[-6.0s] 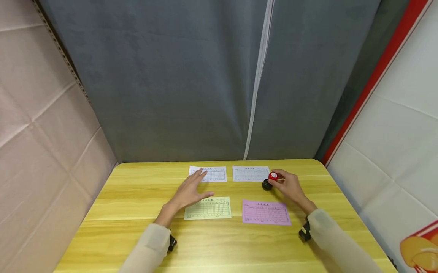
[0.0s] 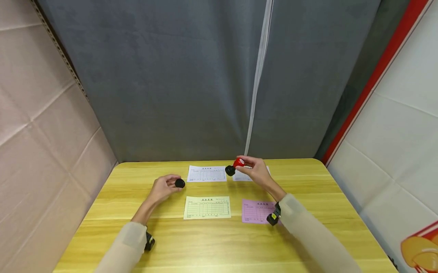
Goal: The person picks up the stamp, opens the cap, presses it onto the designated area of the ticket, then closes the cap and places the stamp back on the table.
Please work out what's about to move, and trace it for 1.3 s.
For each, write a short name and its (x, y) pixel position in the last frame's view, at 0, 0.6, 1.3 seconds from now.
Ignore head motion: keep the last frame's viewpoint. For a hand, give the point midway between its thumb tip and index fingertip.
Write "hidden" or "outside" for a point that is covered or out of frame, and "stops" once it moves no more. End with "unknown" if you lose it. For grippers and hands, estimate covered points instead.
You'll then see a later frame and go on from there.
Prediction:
right hand: (236, 163) (231, 162) (227, 161)

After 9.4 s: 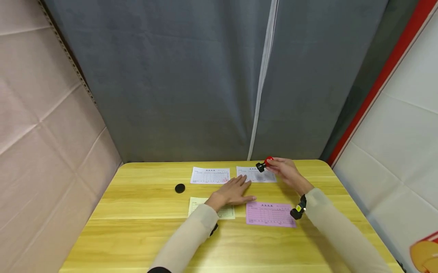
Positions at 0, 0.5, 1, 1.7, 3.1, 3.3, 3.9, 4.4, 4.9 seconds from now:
red and black stamp: (265, 164) (271, 166) (274, 170) (272, 176) stops
right hand: (269, 160) (274, 163) (275, 167) (272, 174) (269, 177) stops

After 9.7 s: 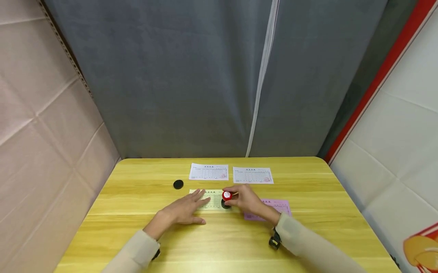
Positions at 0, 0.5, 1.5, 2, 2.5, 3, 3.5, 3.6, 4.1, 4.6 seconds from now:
red and black stamp: (227, 199) (226, 199) (226, 199) (226, 199) (226, 199) (226, 198) (232, 189) (234, 187) (248, 182) (263, 178)
right hand: (223, 199) (223, 199) (223, 199) (223, 200) (223, 200) (223, 198) (232, 186) (235, 184) (251, 178) (266, 175)

